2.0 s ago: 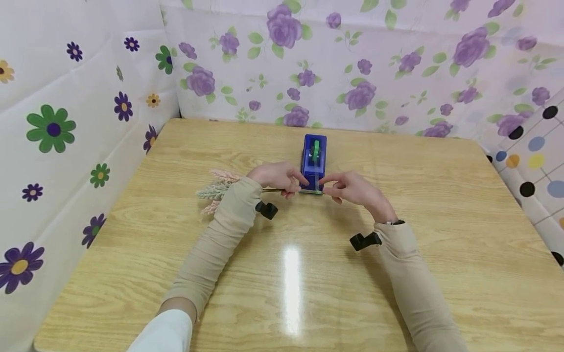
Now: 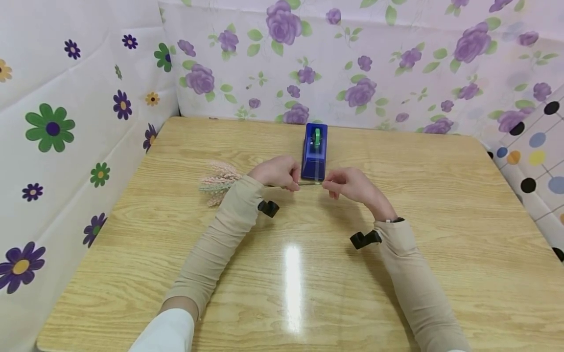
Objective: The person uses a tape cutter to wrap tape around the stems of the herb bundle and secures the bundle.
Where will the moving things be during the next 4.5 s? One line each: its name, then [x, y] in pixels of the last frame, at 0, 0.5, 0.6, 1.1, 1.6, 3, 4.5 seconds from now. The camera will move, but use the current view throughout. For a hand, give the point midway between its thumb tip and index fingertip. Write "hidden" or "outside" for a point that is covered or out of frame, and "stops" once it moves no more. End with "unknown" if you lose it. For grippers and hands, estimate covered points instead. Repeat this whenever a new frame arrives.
pink and green herb bundle: [261, 184] [260, 176] [260, 177] [258, 170] [259, 177] [262, 167] [259, 164]
left hand: [292, 186] [294, 183] [294, 181] [295, 179] [295, 181] [293, 172] [295, 168]
right hand: [319, 186] [321, 187] [321, 188] [321, 186] [320, 185] [323, 176] [324, 171]

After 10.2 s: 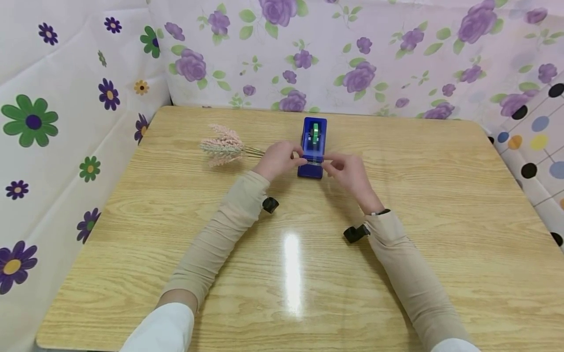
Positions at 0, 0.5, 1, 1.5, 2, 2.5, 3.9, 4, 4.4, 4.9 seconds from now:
pink and green herb bundle: [261, 154] [259, 152] [259, 154] [260, 154] [260, 156] [257, 154] [272, 138] [273, 135] [280, 127] [271, 140]
left hand: [301, 161] [301, 162] [301, 163] [302, 163] [303, 163] [299, 160] [293, 146] [288, 142] [280, 143] [271, 153]
right hand: [317, 161] [316, 162] [317, 162] [316, 163] [315, 163] [318, 156] [302, 171] [300, 168] [288, 163] [269, 178]

